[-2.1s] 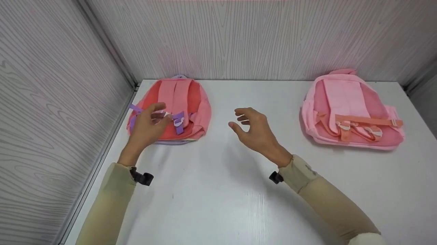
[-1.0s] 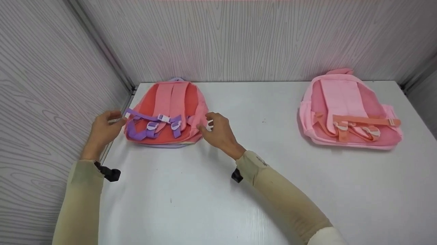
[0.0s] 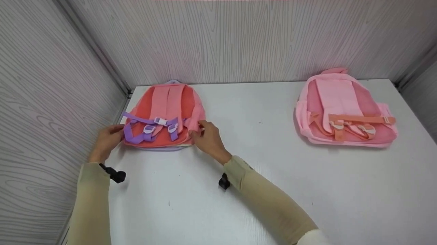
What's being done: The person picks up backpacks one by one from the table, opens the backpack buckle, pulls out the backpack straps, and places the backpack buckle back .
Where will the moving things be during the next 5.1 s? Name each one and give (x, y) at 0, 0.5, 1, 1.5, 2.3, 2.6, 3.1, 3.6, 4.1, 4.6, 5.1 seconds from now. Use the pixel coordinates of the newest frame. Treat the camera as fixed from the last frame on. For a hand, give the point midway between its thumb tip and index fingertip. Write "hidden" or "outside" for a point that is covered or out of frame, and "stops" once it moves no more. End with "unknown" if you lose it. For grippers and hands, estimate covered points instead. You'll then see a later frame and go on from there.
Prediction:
coral backpack with purple straps: (166, 116) (169, 117) (175, 119) (185, 121) (201, 123) (207, 124) (217, 125) (227, 126) (239, 126) (249, 127) (252, 127)
left hand: (123, 124) (129, 126) (136, 130) (145, 133) (162, 136) (168, 137) (178, 138) (189, 138) (201, 139) (211, 140) (212, 139)
right hand: (191, 124) (194, 125) (202, 129) (212, 133) (230, 136) (236, 137) (247, 139) (260, 140) (272, 141) (282, 142) (286, 140)

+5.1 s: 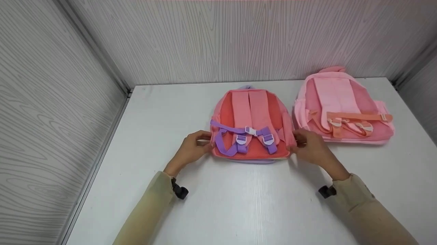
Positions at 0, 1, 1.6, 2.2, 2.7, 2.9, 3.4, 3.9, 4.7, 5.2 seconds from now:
left hand: (212, 137) (220, 119) (237, 122) (246, 126) (245, 127) (245, 127) (245, 127) (246, 127) (244, 126) (241, 127)
right hand: (285, 138) (265, 122) (252, 128) (249, 130) (249, 129) (249, 128) (248, 127) (249, 127) stops

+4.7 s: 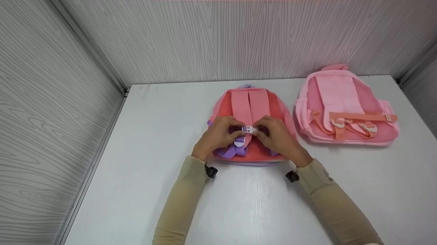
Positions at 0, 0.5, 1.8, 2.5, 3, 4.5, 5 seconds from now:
right hand: (251, 128) (252, 130) (248, 130) (241, 130) (242, 128) stops

